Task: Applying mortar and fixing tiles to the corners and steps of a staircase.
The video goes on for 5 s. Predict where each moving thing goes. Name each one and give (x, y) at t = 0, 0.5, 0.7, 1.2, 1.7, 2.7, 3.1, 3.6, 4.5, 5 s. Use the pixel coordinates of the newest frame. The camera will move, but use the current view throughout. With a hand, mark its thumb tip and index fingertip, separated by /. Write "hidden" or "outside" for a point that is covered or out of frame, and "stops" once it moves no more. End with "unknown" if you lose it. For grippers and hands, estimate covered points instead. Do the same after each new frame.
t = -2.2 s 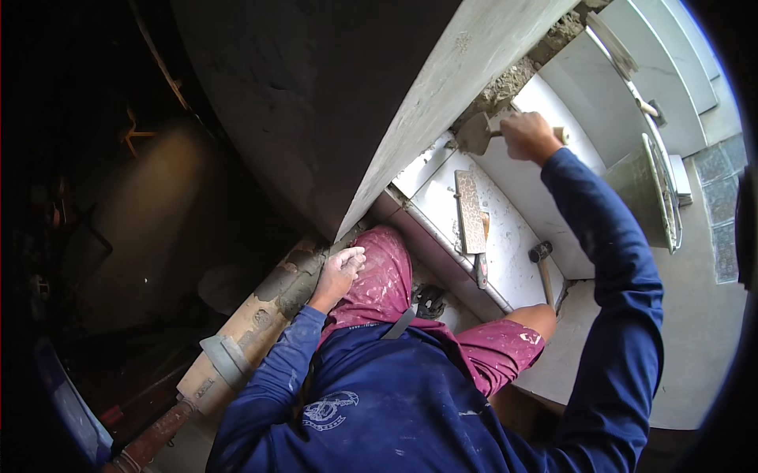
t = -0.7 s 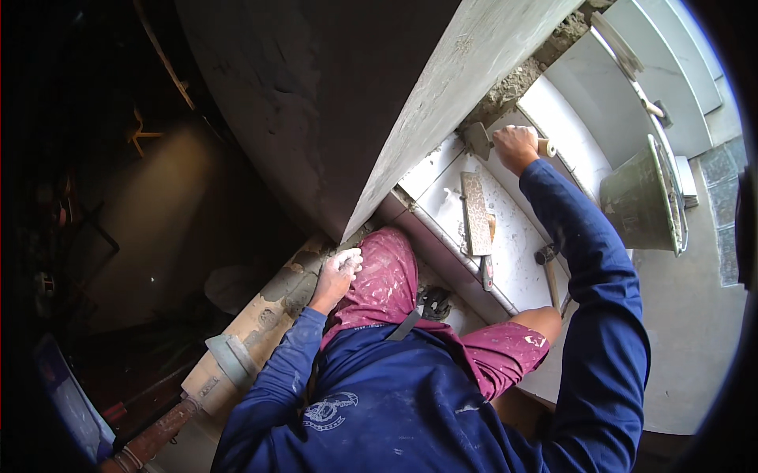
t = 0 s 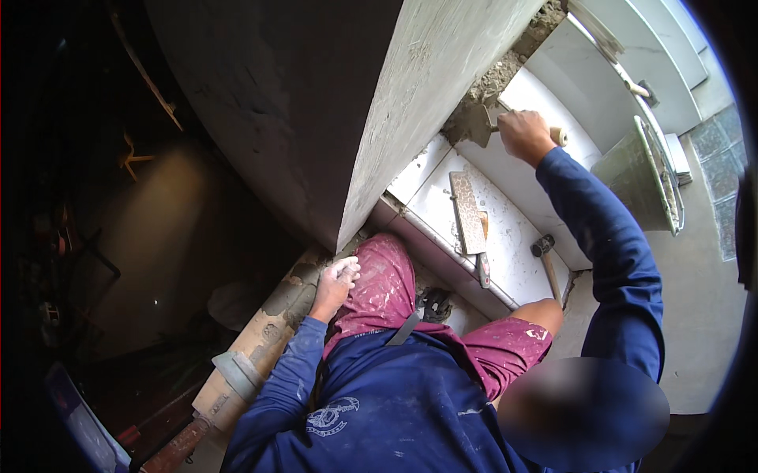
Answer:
wooden-handled mortar trowel: (489, 128) (561, 176) (612, 215) (674, 181) (662, 183) (669, 206) (674, 193) (682, 196) (642, 203) (696, 208)
narrow white tile strip with textured back: (467, 213) (467, 213) (467, 213) (467, 213) (467, 213) (467, 213) (473, 204) (505, 196) (651, 190) (696, 183)
left hand: (353, 265)/(355, 259) (427, 250)/(428, 246) (468, 221)/(467, 218) (649, 165)/(629, 138) (650, 167)/(632, 145) (626, 170)/(605, 145) (478, 236)/(456, 202) (501, 217)/(474, 178) (626, 169)/(619, 150) (681, 154)/(679, 140)
right hand: (510, 127)/(512, 130) (564, 211)/(565, 216) (593, 251)/(597, 248) (682, 196)/(683, 192) (658, 196)/(660, 192) (676, 218)/(680, 229) (685, 212)/(684, 222) (685, 212)/(679, 222) (612, 223)/(619, 224) (675, 229)/(681, 232)

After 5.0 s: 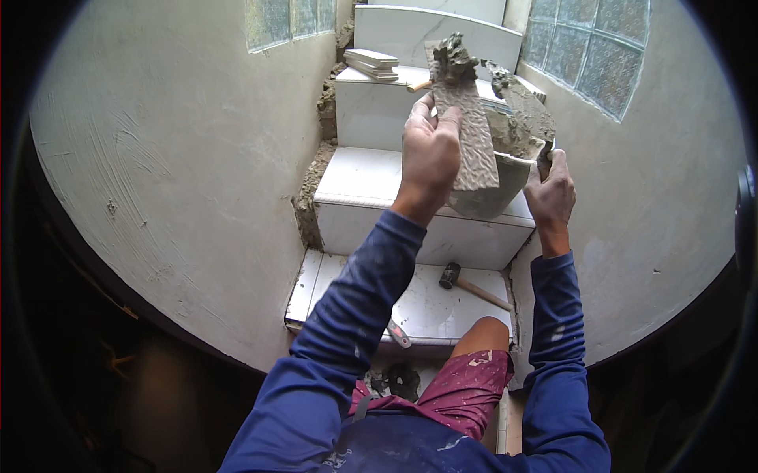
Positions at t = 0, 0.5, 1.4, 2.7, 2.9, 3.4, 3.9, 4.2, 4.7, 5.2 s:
wooden-handled mortar trowel: (537, 124) (526, 162) (432, 238) (464, 233) (521, 144) (500, 143) stops
narrow white tile strip with textured back: (465, 122) (482, 122) (405, 206) (327, 267) (330, 296) (337, 328) (341, 334) (326, 331) (280, 189) (301, 49)
left hand: (453, 108)/(451, 95) (452, 110)/(460, 106) (394, 183)/(410, 182) (315, 262)/(322, 253) (320, 294)/(326, 284) (321, 328)/(332, 318) (326, 334)/(342, 322) (314, 329)/(334, 322) (257, 218)/(296, 207) (278, 109)/(304, 100)
right hand: (538, 163)/(546, 158) (508, 212)/(516, 206) (475, 265)/(458, 280) (491, 266)/(491, 283) (541, 144)/(531, 156) (402, 264)/(397, 251) (391, 285)/(367, 265) (376, 289)/(367, 275) (362, 150)/(359, 134) outside

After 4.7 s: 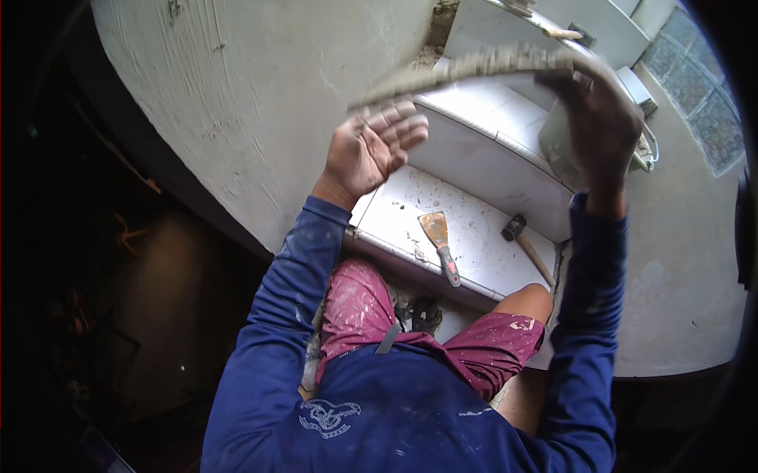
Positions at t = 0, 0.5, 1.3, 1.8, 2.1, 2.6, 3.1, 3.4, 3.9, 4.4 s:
narrow white tile strip with textured back: (474, 67) outside (414, 94) (383, 132) (382, 134) (383, 126) (377, 128) (379, 128) (390, 128) (398, 130)
black rubber mallet with wooden handle: (526, 245) (526, 245) (526, 245) (526, 245) (526, 245) (526, 245) (526, 245) (526, 245) (525, 248) (518, 219)
left hand: (359, 99)/(410, 101) outside (409, 74)/(395, 57) (394, 131)/(370, 110) (396, 133)/(370, 114) (398, 125)/(370, 106) (391, 139)/(365, 131) (392, 140)/(376, 149) (396, 135)/(389, 148) (402, 95)/(403, 92)

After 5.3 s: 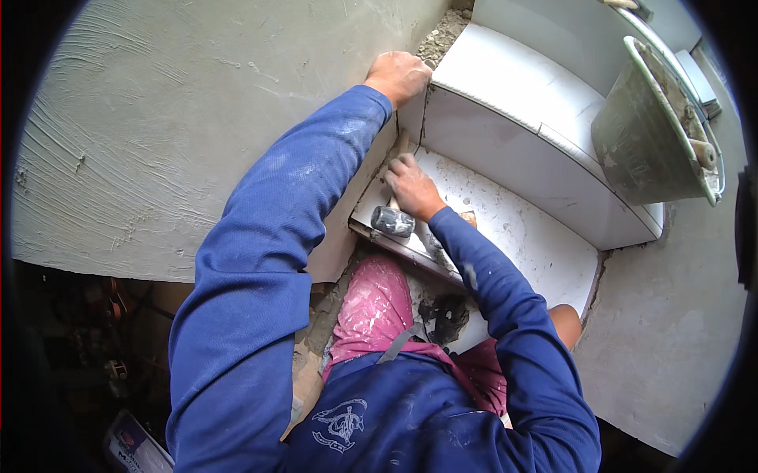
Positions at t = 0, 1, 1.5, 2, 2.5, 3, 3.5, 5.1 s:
narrow white tile strip with textured back: (411, 114) (414, 111) (411, 112) (408, 113) (410, 112) (414, 113) (413, 112) (430, 97)
black rubber mallet with wooden handle: (397, 199) (394, 204) (386, 208) (380, 208) (382, 206) (388, 201) (383, 199) (542, 255)
right hand: (390, 188)/(390, 182) (386, 185)/(389, 180) (385, 186)/(389, 184) (382, 190)/(386, 188) (385, 185)/(386, 183) (385, 186)/(388, 185) (384, 181)/(388, 181) (540, 236)/(540, 232)

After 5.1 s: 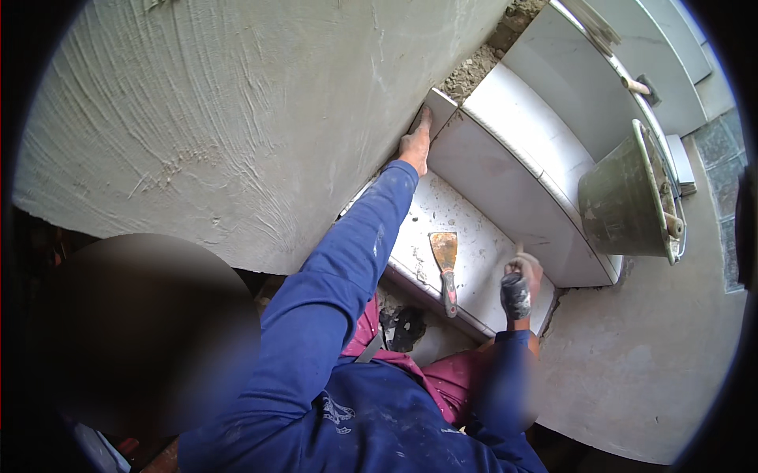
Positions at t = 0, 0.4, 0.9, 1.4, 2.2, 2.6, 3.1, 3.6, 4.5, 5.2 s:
narrow white tile strip with textured back: (437, 116) (433, 122) (426, 119) (421, 121) (419, 126) (418, 127) (416, 118) (420, 121) (431, 112) (431, 112)
black rubber mallet with wooden handle: (516, 281) (473, 228) (440, 180) (442, 209) (490, 273) (491, 273) (492, 272) (492, 275) (513, 258) (545, 244)
left hand: (425, 107)/(415, 132) (419, 132)/(414, 144) (407, 144)/(410, 147) (416, 139)/(414, 146) (439, 97)/(443, 90) (435, 97)/(439, 90) (421, 154)/(408, 136) (436, 173)/(415, 151) (441, 94)/(429, 109) (448, 92)/(427, 110)
right hand: (515, 265)/(517, 261) (461, 217)/(463, 205) (431, 179)/(425, 168) (439, 204)/(433, 192) (491, 266)/(491, 254) (491, 267)/(492, 254) (493, 264)/(492, 254) (492, 265)/(490, 257) (497, 263)/(500, 256) (513, 240)/(521, 233)

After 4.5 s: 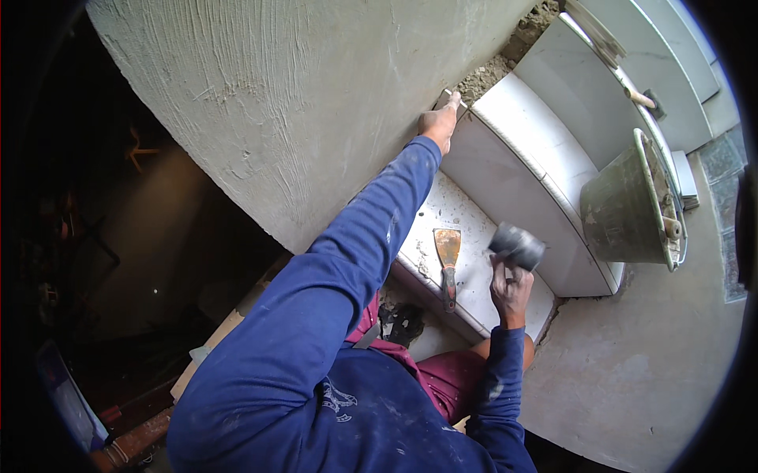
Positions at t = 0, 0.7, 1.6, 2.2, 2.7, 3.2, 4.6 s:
black rubber mallet with wooden handle: (514, 258) (544, 241) (548, 320) (534, 261) (439, 175) (435, 169) (500, 269)
left hand: (455, 99)/(444, 113) (461, 97)/(441, 114) (471, 117)/(438, 141) (462, 114)/(448, 130) (440, 122)/(448, 134) (442, 122)/(446, 137) (448, 295)/(440, 307)
right hand: (498, 261)/(502, 254) (514, 236)/(521, 230) (529, 316)/(531, 314) (506, 247)/(509, 244) (432, 167)/(430, 155) (431, 162)/(427, 148) (504, 279)/(510, 273)

